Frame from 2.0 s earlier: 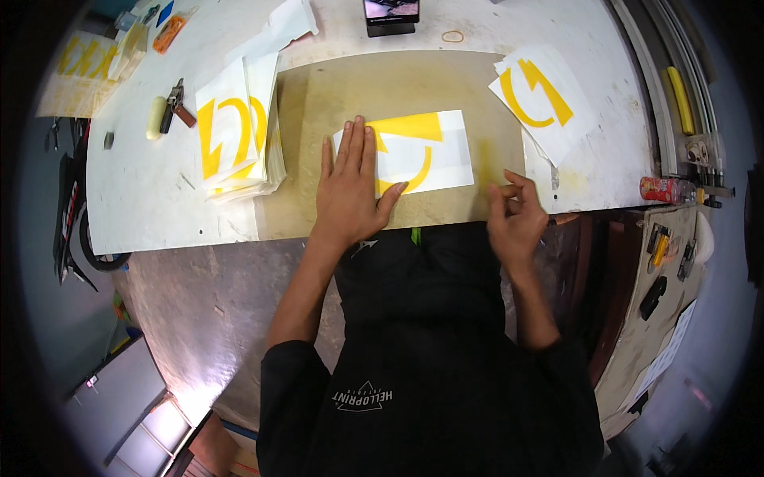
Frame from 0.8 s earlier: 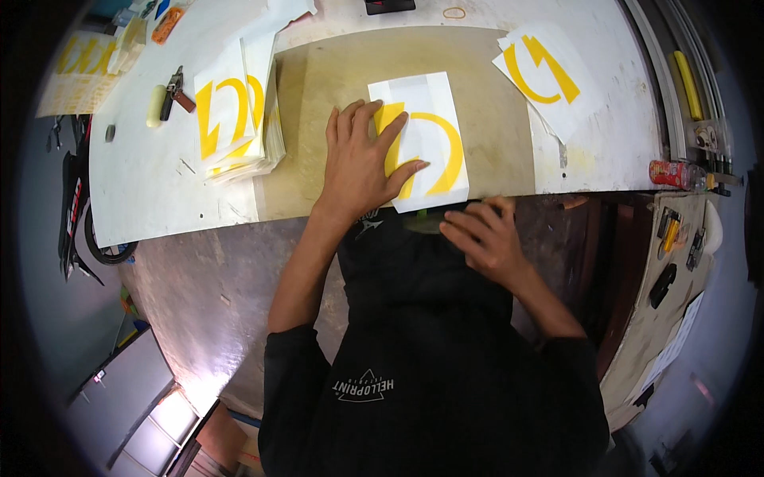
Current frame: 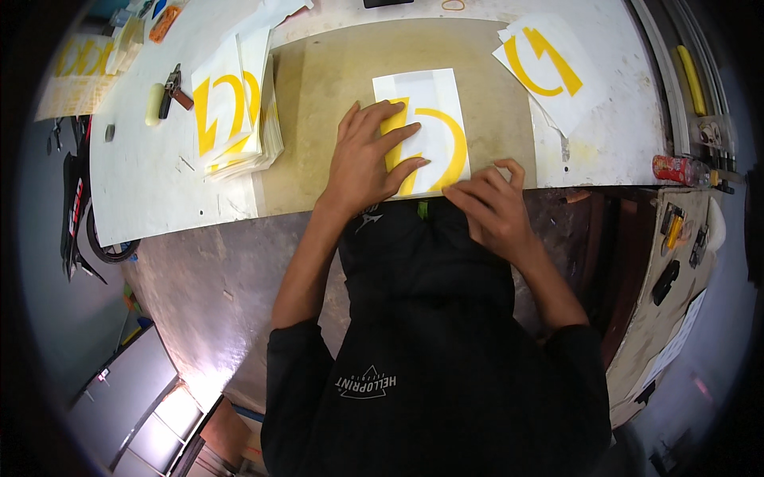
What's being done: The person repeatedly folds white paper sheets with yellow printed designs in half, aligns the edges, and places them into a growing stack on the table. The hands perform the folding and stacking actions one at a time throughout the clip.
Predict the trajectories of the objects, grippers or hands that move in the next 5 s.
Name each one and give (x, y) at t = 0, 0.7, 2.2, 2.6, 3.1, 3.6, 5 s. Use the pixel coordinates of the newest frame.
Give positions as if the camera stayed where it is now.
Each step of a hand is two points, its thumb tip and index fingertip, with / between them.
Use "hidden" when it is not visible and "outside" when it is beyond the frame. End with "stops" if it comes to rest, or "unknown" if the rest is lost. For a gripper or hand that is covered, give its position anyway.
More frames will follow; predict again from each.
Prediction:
white paper sheet with yellow logo: (421, 134) (421, 121) (226, 102) stops
white paper sheet with yellow logo: (546, 66) (546, 66) (543, 76) (553, 72) (540, 50) (550, 38) (543, 81)
translucent yellow folding tool: (427, 196) (496, 140) hidden hidden hidden hidden hidden
left hand: (423, 161)/(414, 128) (429, 186)/(436, 164) (537, 154)/(541, 131) (534, 143)/(525, 109) (533, 142)/(526, 108) unknown
right hand: (465, 202)/(449, 191) (527, 140)/(538, 120) (551, 92)/(558, 105) (586, 91)/(584, 86) (579, 59)/(570, 41) (587, 40)/(574, 24) (574, 98)/(577, 86)

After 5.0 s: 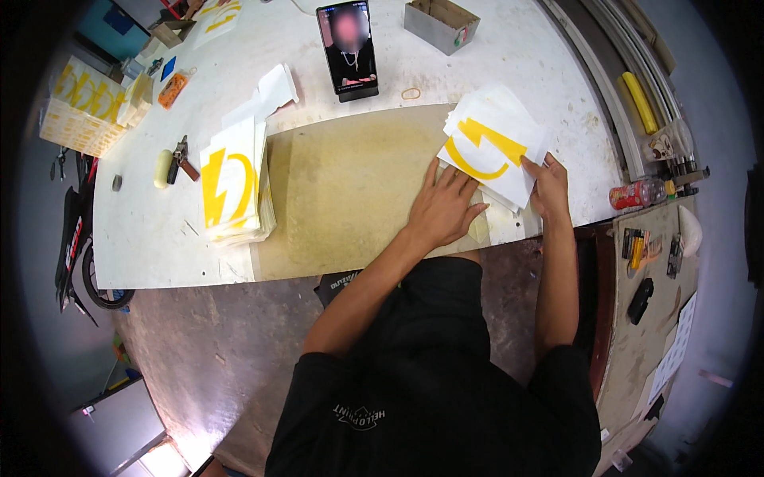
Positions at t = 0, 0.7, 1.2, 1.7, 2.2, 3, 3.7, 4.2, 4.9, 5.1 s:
white paper sheet with yellow logo: (489, 149) (488, 154) (490, 160) (502, 166) (499, 166) (493, 173) (470, 230) (455, 264) (490, 229) (448, 206)
white paper sheet with yellow logo: hidden hidden hidden hidden hidden hidden (487, 168) (487, 163) (483, 151) (483, 151)
left hand: (484, 205)/(479, 176) (444, 125)/(442, 116) (444, 127)/(440, 109) (450, 123)/(459, 110) (451, 118)/(464, 110) (444, 115)/(465, 123) (431, 104)/(471, 135) (454, 123)/(468, 130) (454, 202)/(459, 203) (392, 200)/(401, 204)
right hand: (522, 157)/(525, 146) (526, 163)/(529, 160) (530, 169)/(539, 167) (537, 170)/(547, 158) (531, 172)/(539, 152) (524, 201)/(528, 200) (491, 286)/(490, 293) (484, 316)/(481, 322) (554, 213)/(558, 208) (506, 222)/(509, 217)

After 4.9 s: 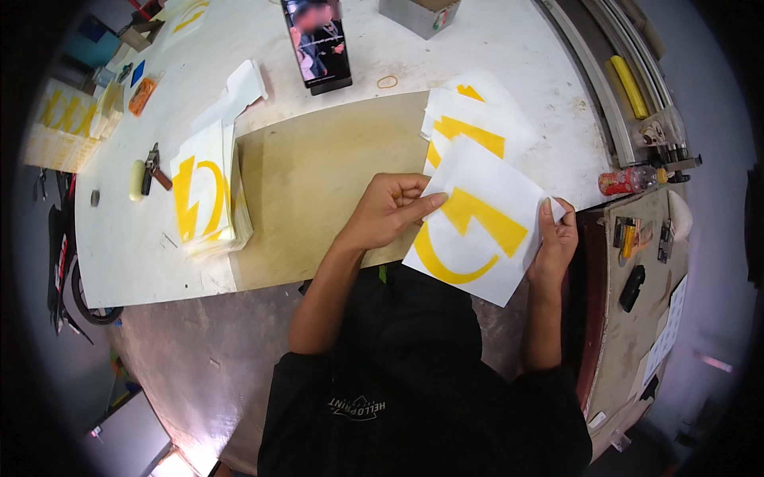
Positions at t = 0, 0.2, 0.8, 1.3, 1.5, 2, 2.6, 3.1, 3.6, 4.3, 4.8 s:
white paper sheet with yellow logo: (477, 224) (432, 201) (385, 215) (377, 222) (371, 222) (354, 233) (350, 194) (340, 183) (344, 195) (353, 212) (348, 191)
left hand: (439, 198)/(444, 198) (372, 198)/(382, 201) (326, 231)/(337, 232) (312, 230)/(323, 235) (309, 235)/(310, 226) (296, 233)/(299, 222) (302, 212)/(305, 180) (344, 243)/(336, 224) (353, 255)/(350, 235) (336, 279)/(323, 251) (340, 274)/(323, 246)
right hand: (544, 204)/(547, 199) (493, 215)/(496, 208) (438, 197)/(444, 182) (440, 216)/(443, 213) (441, 215)/(438, 207) (405, 209)/(394, 213) (391, 221)/(383, 197) (383, 201)/(388, 189) (386, 247)/(381, 231) (398, 269)/(405, 254) (340, 268)/(331, 242)

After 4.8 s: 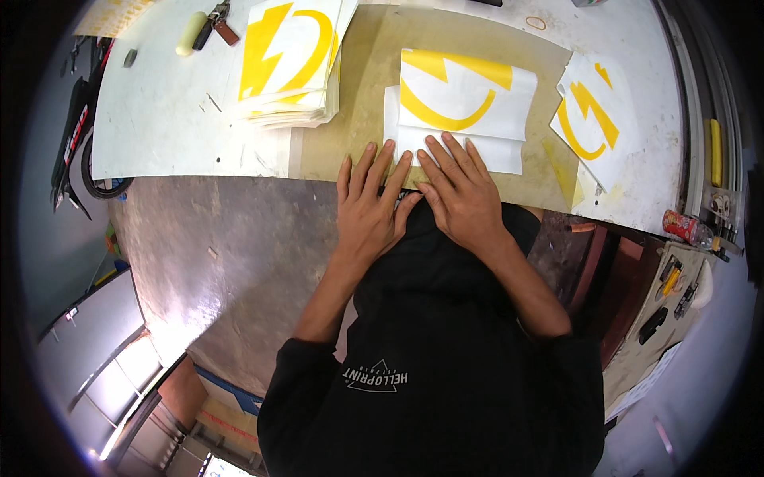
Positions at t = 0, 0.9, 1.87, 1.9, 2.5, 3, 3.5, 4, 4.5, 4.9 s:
white paper sheet with yellow logo: (461, 107) (459, 104) (449, 102) (449, 102) (451, 105) (453, 105) (454, 108) (450, 105) (446, 118) (454, 124)
left hand: (415, 194)/(410, 156) (420, 201)/(407, 161) (419, 161)/(410, 126) (419, 161)/(410, 125) (420, 165)/(405, 125) (416, 170)/(404, 82) (410, 174)/(396, 59) (403, 173)/(400, 55) (409, 145)/(424, 127) (420, 173)/(426, 152)
right hand: (420, 187)/(422, 156) (445, 192)/(445, 157) (417, 125)/(409, 83) (418, 121)/(410, 80) (416, 104)/(397, 70) (414, 97)/(394, 59) (435, 89)/(442, 43) (493, 188)/(510, 146) (500, 148)/(485, 133) (482, 182)/(484, 161)

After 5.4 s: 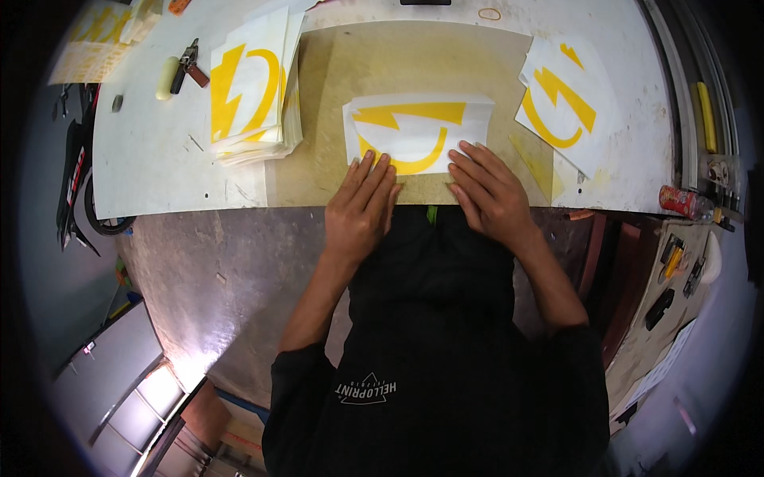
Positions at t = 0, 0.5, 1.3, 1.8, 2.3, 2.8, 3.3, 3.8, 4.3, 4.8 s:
white paper sheet with yellow logo: (417, 135) (417, 134) (417, 135) (411, 132) (412, 135) (420, 134) (418, 134) (422, 132) (430, 121) (437, 121)
translucent yellow folding tool: (535, 167) (535, 167) (535, 167) (535, 167) (535, 167) (535, 167) (472, 128) (437, 152) (426, 168) (415, 185)
left hand: (391, 187)/(392, 170) (392, 186)/(391, 171) (368, 176)/(371, 160) (398, 192)/(408, 161) (408, 166)/(385, 113) (406, 161)/(380, 108) (406, 163)/(375, 109) (410, 162)/(378, 105) (406, 74)/(419, 67) (427, 109)/(431, 76)
right hand: (455, 188)/(453, 168) (457, 184)/(453, 169) (480, 169)/(478, 152) (421, 122)/(408, 96) (412, 105)/(415, 91) (468, 138)/(485, 109) (476, 151)/(483, 128) (458, 174)/(456, 159) (464, 151)/(453, 120) (445, 215)/(429, 198)

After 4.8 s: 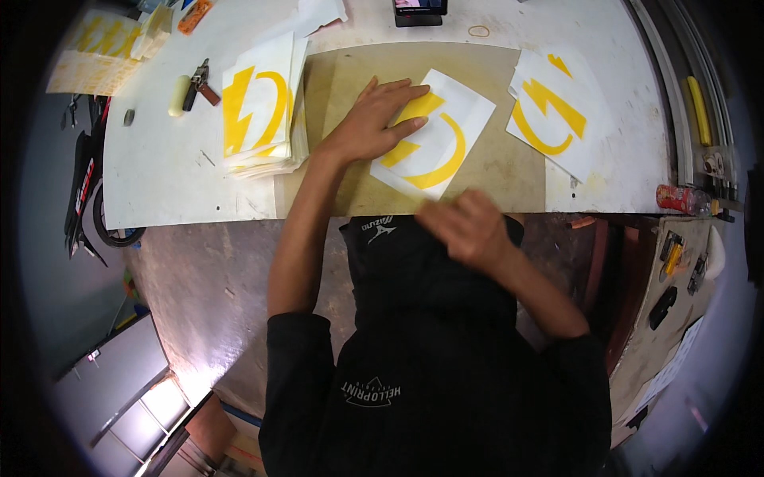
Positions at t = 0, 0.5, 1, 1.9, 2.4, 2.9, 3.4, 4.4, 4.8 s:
white paper sheet with yellow logo: (432, 136) (434, 148) (435, 148) (429, 139) (429, 140) (373, 102) (251, 116) stops
white paper sheet with yellow logo: (549, 114) (549, 114) (549, 114) (549, 114) (549, 114) (549, 114) (549, 114) (560, 112) (570, 79)
translucent yellow folding tool: (413, 197) (442, 228) (437, 212) (482, 202) (525, 202) (524, 178) (535, 197) stops
left hand: (422, 125)/(425, 94) (429, 183)/(425, 133) (424, 191)/(429, 153) (416, 191)/(425, 149) (418, 181)/(420, 141) (348, 144)/(349, 129) (247, 179)/(250, 166) (549, 163)/(547, 133) (545, 165)/(542, 134)
right hand: (442, 223)/(426, 207) (474, 246)/(462, 232) (471, 225)/(458, 210) (495, 219)/(501, 203) (536, 210)/(543, 195) (539, 191)/(545, 175) (555, 160)/(569, 134) (574, 144)/(571, 136) (603, 74)/(600, 67)

